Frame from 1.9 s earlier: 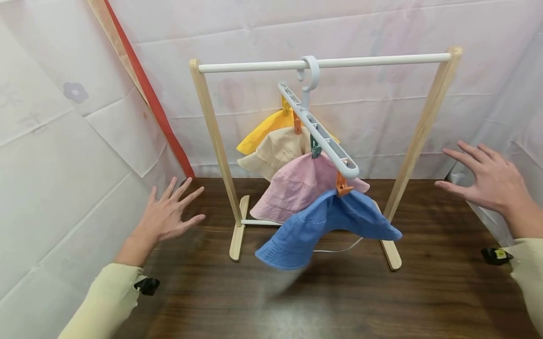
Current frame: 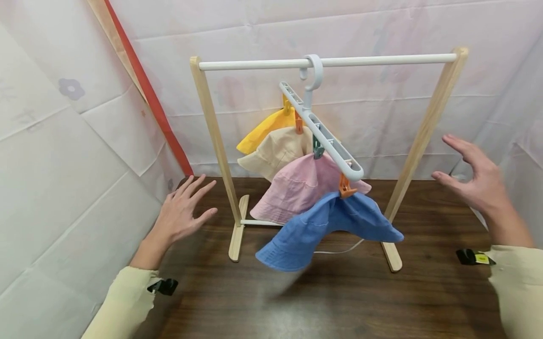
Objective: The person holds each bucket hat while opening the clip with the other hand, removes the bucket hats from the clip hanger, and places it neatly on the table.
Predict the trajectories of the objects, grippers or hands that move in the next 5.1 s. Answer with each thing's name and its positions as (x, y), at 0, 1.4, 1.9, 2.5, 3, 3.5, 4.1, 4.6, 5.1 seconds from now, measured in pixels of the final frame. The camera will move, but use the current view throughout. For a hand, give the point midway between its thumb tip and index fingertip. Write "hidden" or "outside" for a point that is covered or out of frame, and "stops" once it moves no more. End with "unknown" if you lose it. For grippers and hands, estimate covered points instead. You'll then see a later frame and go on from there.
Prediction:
left hand: (207, 196) (211, 194) (215, 193) (221, 191) (225, 191) (228, 190) (237, 187) (242, 186) (246, 184)
right hand: (433, 154) (430, 163) (427, 164) (425, 163) (423, 163) (416, 164) (407, 169) (396, 176) (388, 181)

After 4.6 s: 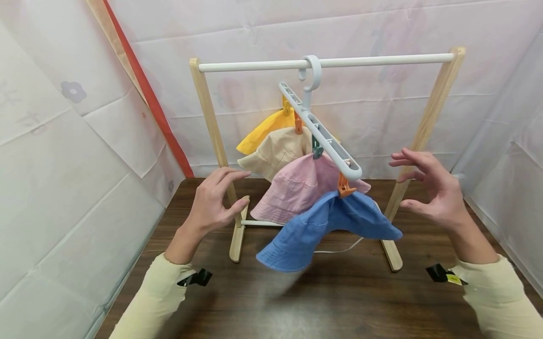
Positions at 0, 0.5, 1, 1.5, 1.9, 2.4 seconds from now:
left hand: (242, 186) (246, 185) (251, 185) (255, 185) (258, 187) (258, 188)
right hand: (394, 175) (386, 180) (376, 187) (370, 193) (362, 199) (358, 202)

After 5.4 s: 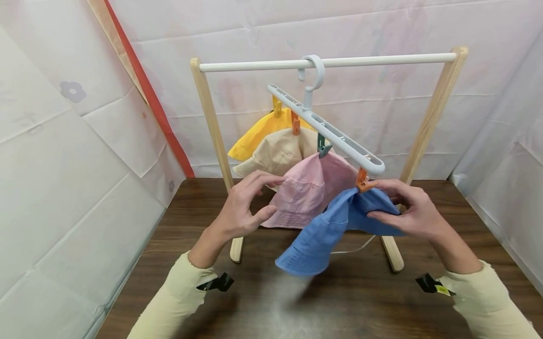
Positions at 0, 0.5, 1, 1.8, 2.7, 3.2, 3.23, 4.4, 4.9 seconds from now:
left hand: (274, 194) (274, 195) (274, 195) (277, 194) (292, 189) (306, 191) (307, 191) (324, 183) (330, 182)

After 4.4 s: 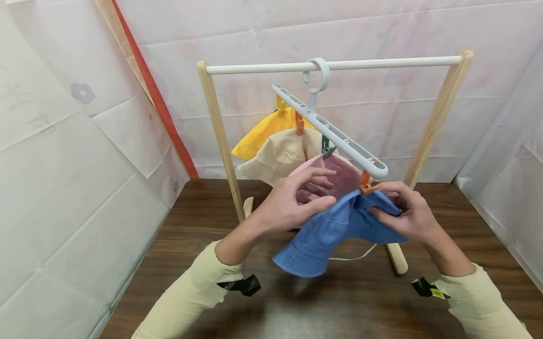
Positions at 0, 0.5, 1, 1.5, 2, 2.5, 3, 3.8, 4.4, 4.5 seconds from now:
left hand: (328, 185) (333, 183) (347, 182) (356, 184) (360, 183) (364, 182) (367, 182) stops

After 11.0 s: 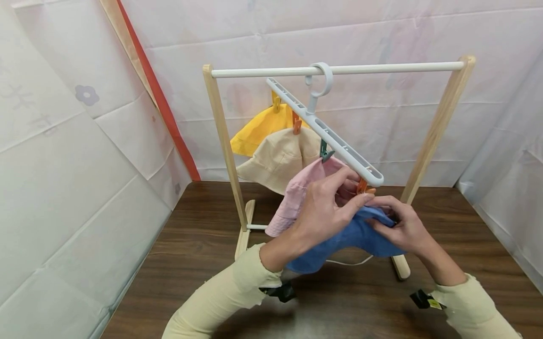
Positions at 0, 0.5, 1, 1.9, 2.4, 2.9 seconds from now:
left hand: (364, 190) (365, 191) (365, 190) (374, 187) (376, 185) (377, 184)

